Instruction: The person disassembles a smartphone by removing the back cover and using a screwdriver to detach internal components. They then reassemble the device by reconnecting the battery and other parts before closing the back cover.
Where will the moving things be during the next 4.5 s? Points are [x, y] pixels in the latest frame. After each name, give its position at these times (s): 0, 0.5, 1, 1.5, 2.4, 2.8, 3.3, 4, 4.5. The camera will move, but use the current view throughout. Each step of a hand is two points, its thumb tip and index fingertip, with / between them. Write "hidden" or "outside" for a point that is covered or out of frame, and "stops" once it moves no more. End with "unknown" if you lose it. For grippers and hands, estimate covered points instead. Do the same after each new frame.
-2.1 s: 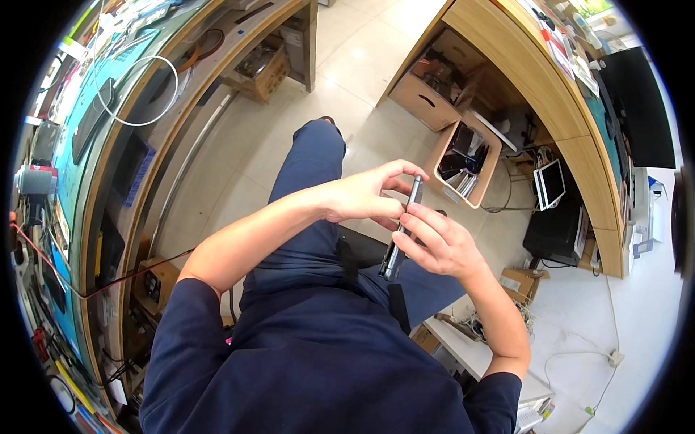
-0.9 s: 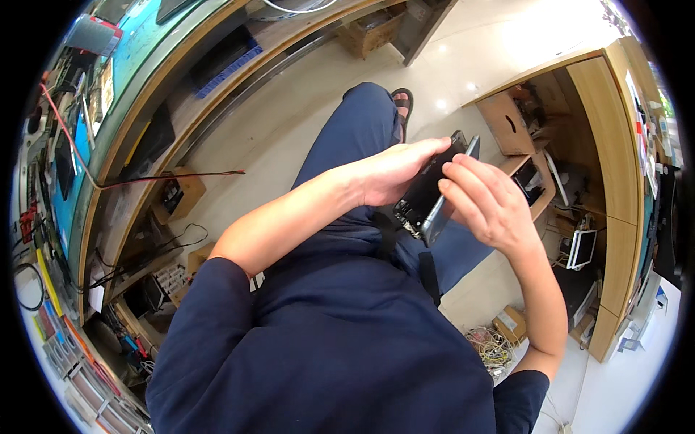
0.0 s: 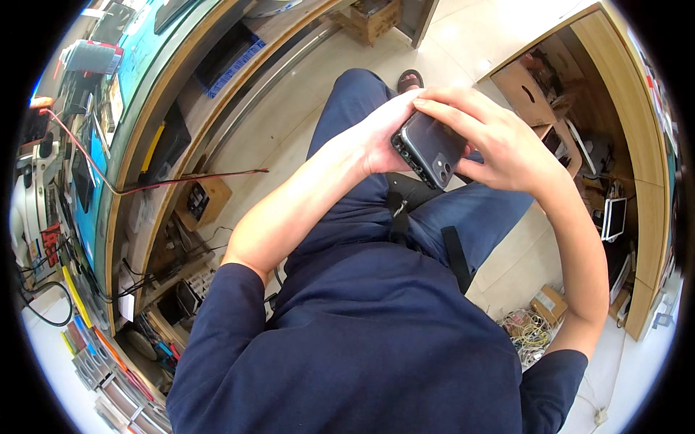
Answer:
black smartphone with cracked screen: [432, 146] [410, 101] [391, 75] [376, 76] [382, 98] [347, 113] [359, 102] [385, 91] [381, 98]
small metal phone component: hidden hidden [406, 150] [406, 150] [465, 37] outside outside stops
left hand: [433, 87]/[464, 106] [401, 59]/[446, 79] [385, 41]/[423, 61] [365, 54]/[392, 68] [361, 68]/[397, 77] [319, 78]/[371, 79] [332, 74]/[381, 74] [362, 73]/[379, 60] [326, 60]/[397, 70]
right hand: [464, 151]/[421, 104] [502, 135]/[495, 87] [452, 144]/[453, 145] [387, 167]/[395, 176] [456, 46]/[457, 48] outside outside [385, 135]/[401, 79] [400, 117]/[407, 71]

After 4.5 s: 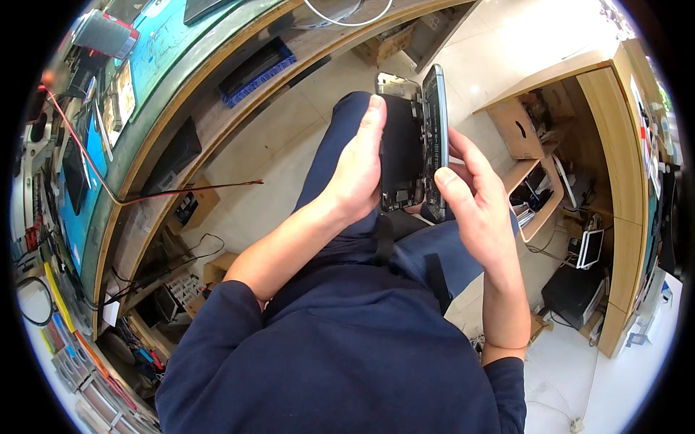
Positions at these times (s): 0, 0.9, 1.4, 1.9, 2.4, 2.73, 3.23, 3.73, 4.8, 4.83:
black smartphone with cracked screen: [415, 146] [410, 144] [390, 146] [367, 127] [176, 97] [141, 75] [142, 86] stops
left hand: [368, 98]/[428, 117] [351, 93]/[424, 104] [350, 108]/[425, 112] [316, 96]/[379, 85] [121, 104]/[178, 44] [97, 102]/[125, 50] [94, 116]/[122, 66] [94, 117]/[117, 71] stops
right hand: [436, 172]/[442, 124] [442, 169]/[451, 123] [416, 171]/[420, 136] [412, 127]/[427, 113] unknown

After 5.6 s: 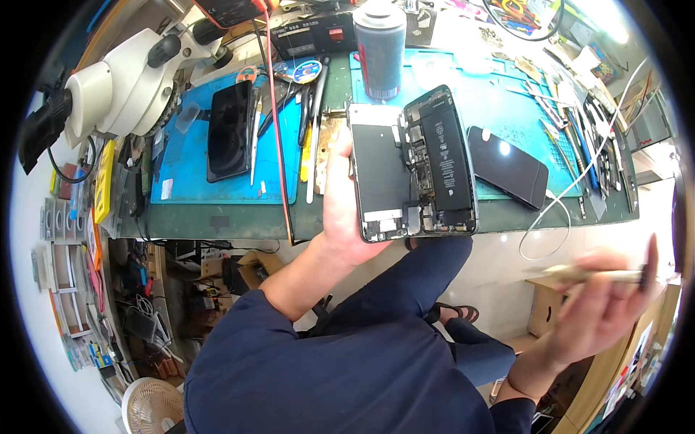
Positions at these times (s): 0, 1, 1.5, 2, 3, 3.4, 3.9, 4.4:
black smartphone with cracked screen: [410, 168] [403, 169] [403, 167] [397, 165] stops
gold precision screwdriver: [597, 276] [453, 230] [450, 228] [437, 230] stops
left hand: [342, 130]/[404, 117] [340, 134]/[398, 128] [340, 133]/[398, 128] [334, 133]/[394, 127] stops
right hand: [607, 268]/[644, 223] [438, 234]/[466, 182] [434, 233]/[460, 177] [418, 238]/[433, 187] [419, 237]/[434, 176] [433, 226]/[439, 167] [429, 231]/[439, 165] [418, 233]/[444, 165]

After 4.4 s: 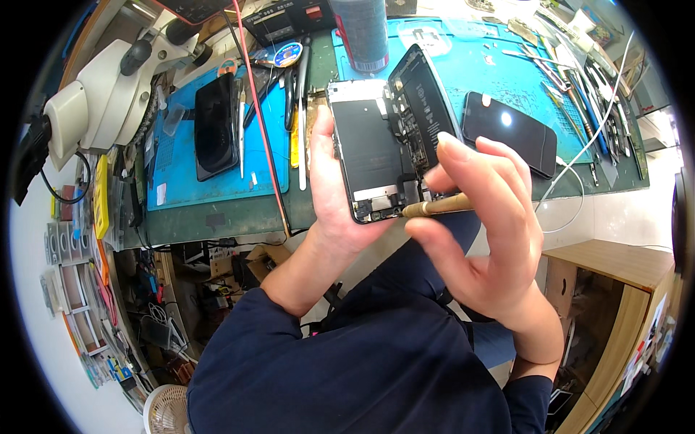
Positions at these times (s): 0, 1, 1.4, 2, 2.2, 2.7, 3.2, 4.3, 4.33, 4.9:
black smartphone with cracked screen: [394, 137] [391, 144] [389, 147] [390, 146] [389, 145] [391, 143] [424, 164] [500, 283] stops
gold precision screwdriver: [443, 205] [533, 67] [532, 66] [546, 60] [545, 55] [546, 56] [526, 89] stops
left hand: [324, 106]/[387, 96] [319, 113]/[378, 91] [315, 119]/[378, 99] [309, 120]/[370, 95] [309, 118]/[373, 92] [309, 119]/[374, 94] [344, 120]/[424, 109] [477, 226]/[531, 254] [476, 226]/[531, 253] [489, 227]/[531, 255]
right hand: [423, 211]/[446, 130] [527, 61]/[533, 54] [508, 76]/[514, 75] [522, 65]/[520, 74] [523, 64]/[521, 74] [528, 74]/[532, 80] [525, 115]/[527, 106] [617, 134]/[618, 135] [613, 131]/[614, 134] [610, 141]/[611, 143]

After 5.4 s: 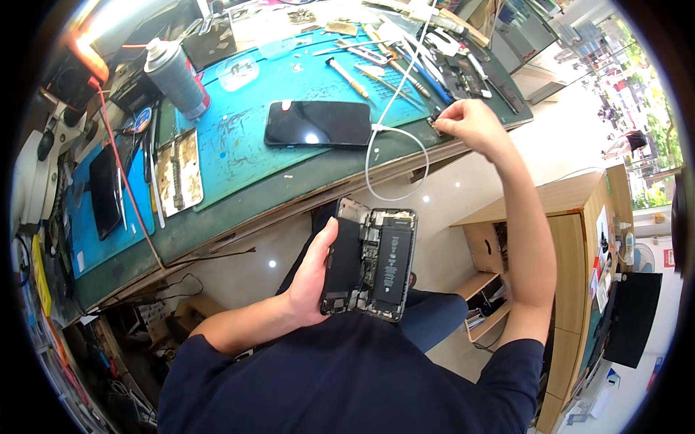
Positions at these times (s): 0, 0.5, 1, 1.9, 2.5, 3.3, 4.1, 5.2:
black smartphone with cracked screen: [368, 261] [369, 265] [366, 262] [374, 278] [374, 275] [376, 275] [378, 275] [395, 276]
small metal phone component: [433, 126] [433, 125] [394, 294] [383, 307] [386, 303] [381, 303] [380, 302] hidden
left hand: [336, 215]/[399, 230] [333, 218]/[389, 227] [340, 216]/[384, 227] [345, 229]/[387, 245] [344, 226]/[387, 246] [350, 227]/[389, 246] [348, 225]/[389, 241] [401, 259]/[391, 242]
right hand: [436, 125]/[444, 125] [434, 120]/[441, 124] [406, 280]/[414, 278] [393, 300]/[401, 298] [396, 300]/[401, 294] [391, 299]/[396, 297] [390, 299]/[397, 295] [398, 289]/[403, 273]

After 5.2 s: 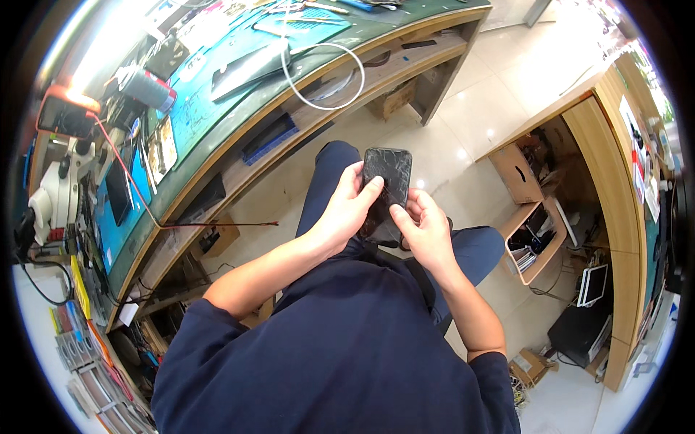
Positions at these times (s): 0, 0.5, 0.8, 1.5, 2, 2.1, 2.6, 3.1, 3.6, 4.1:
black smartphone with cracked screen: [384, 195] [411, 225] [416, 235] [428, 229] [444, 232] [443, 238] [438, 233] [448, 226] [461, 265] [514, 266]
left hand: [377, 169]/[375, 162] [406, 201]/[406, 183] [419, 204]/[419, 183] [431, 193]/[434, 185] [421, 177]/[437, 208] [429, 183]/[453, 228] [433, 230]/[439, 231] [424, 235]/[426, 211] [458, 236]/[455, 241] [437, 186]/[431, 200]
right hand: [390, 209]/[397, 194] [424, 235]/[424, 224] [427, 238]/[427, 234] [449, 245]/[442, 238] [482, 226]/[482, 200] [476, 223]/[473, 195] [470, 224]/[465, 201] [478, 227]/[475, 216] [474, 276]/[467, 273] [515, 270]/[511, 271]

